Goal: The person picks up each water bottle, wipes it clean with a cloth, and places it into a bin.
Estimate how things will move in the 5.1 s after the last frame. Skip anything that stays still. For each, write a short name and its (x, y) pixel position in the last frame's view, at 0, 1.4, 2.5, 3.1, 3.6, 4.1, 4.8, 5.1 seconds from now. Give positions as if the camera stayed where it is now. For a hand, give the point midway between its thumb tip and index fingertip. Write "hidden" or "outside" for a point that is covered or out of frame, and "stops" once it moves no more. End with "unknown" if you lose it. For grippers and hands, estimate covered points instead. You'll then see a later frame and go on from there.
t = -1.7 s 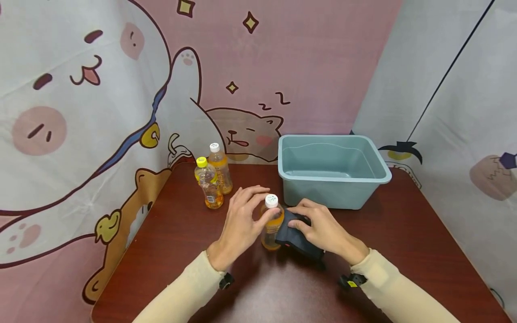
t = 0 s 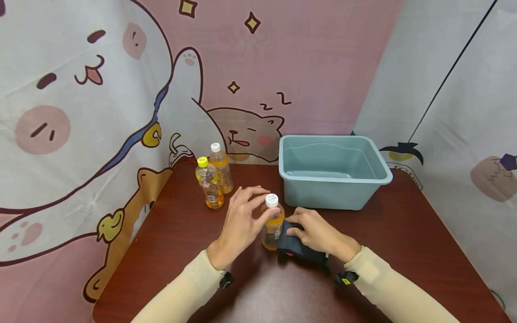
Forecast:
dark gray cloth: (297, 244) (296, 231) (300, 226) (306, 225) (303, 222) (295, 228) (301, 232) (300, 242)
right hand: (290, 229) (291, 212) (300, 208) (307, 207) (300, 204) (291, 208) (295, 215) (293, 225)

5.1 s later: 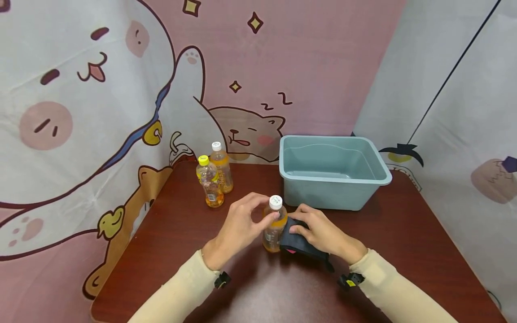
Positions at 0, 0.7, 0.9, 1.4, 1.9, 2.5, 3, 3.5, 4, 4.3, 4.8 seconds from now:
dark gray cloth: (300, 241) (299, 237) (300, 232) (297, 226) (300, 229) (302, 246) (302, 249) (300, 241) (301, 232) stops
right hand: (293, 224) (292, 221) (293, 215) (290, 206) (293, 213) (292, 232) (292, 234) (293, 224) (295, 213) (292, 209) (294, 214)

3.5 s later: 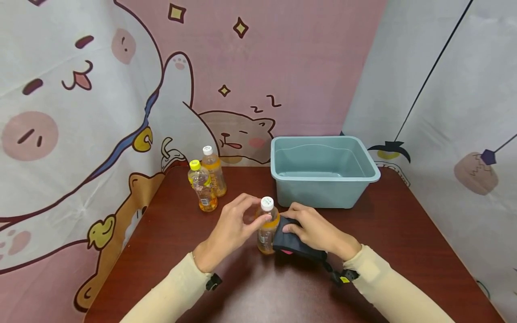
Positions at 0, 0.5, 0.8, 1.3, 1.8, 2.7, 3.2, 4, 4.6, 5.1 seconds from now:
white-capped drink bottle: (267, 229) (268, 229) (266, 229) (267, 229) (268, 229) (268, 229) (268, 229) (267, 228) (260, 209) (256, 190)
dark gray cloth: (293, 240) (293, 232) (290, 228) (293, 231) (295, 245) (295, 249) (293, 241) (292, 228) (304, 229) (308, 229)
left hand: (273, 213) (273, 213) (273, 212) (273, 213) (273, 213) (273, 213) (273, 213) (274, 212) (265, 192) (260, 172)
right hand: (286, 225) (287, 214) (284, 209) (286, 214) (287, 229) (286, 233) (286, 222) (288, 210) (302, 211) (306, 212)

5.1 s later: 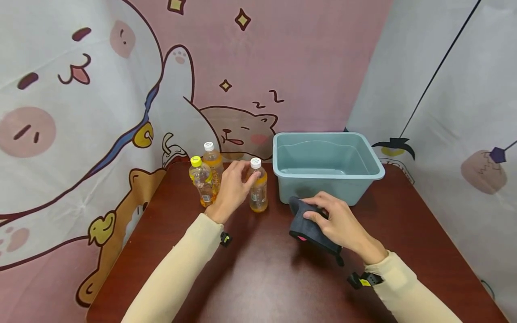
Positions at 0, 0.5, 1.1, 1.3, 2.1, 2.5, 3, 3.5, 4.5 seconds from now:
white-capped drink bottle: (258, 188) (258, 177) (258, 174) stops
yellow-capped drink bottle: (204, 184) (204, 184) (204, 184) (204, 184) (204, 184) (204, 184) (207, 185) (213, 191) (243, 206)
dark gray cloth: (310, 228) (315, 229) (321, 230) (320, 231) (320, 232) (319, 232) (318, 232) (317, 231) (310, 229)
left hand: (262, 170) (263, 158) (262, 154) (261, 154) (223, 157) (202, 161) (203, 163) (210, 168) (248, 180)
right hand: (309, 210) (315, 211) (320, 214) (319, 214) (320, 215) (317, 215) (316, 215) (316, 214) (309, 212)

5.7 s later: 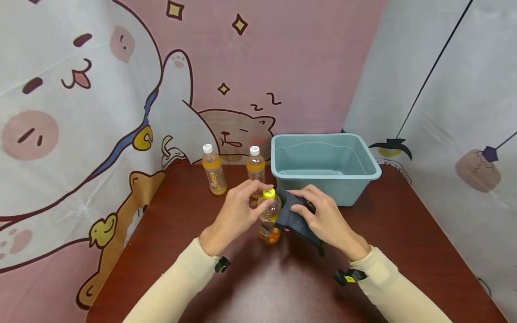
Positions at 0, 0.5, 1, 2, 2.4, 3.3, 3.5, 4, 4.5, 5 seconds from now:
dark gray cloth: (296, 220) (285, 221) (284, 221) (291, 236) (293, 242) (293, 237) (294, 232) (293, 219) (293, 220) (293, 237)
right hand: (295, 201) (287, 201) (285, 203) (290, 219) (288, 227) (289, 220) (290, 215) (291, 203) (291, 206) (290, 221)

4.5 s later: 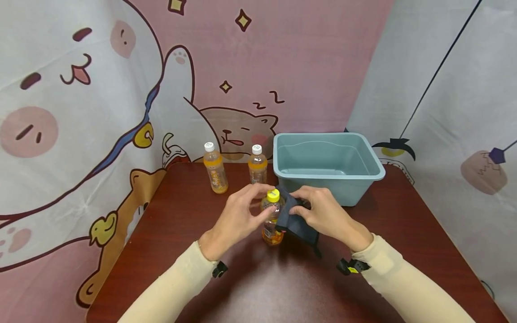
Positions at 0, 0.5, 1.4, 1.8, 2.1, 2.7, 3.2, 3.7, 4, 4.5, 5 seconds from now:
dark gray cloth: (296, 221) (295, 238) (294, 238) (296, 228) (294, 221) (295, 224) (297, 229) (297, 243) (297, 242) (298, 233) (296, 223)
right hand: (294, 206) (292, 221) (291, 219) (293, 211) (292, 203) (292, 205) (295, 212) (291, 227) (291, 226) (293, 215) (292, 205)

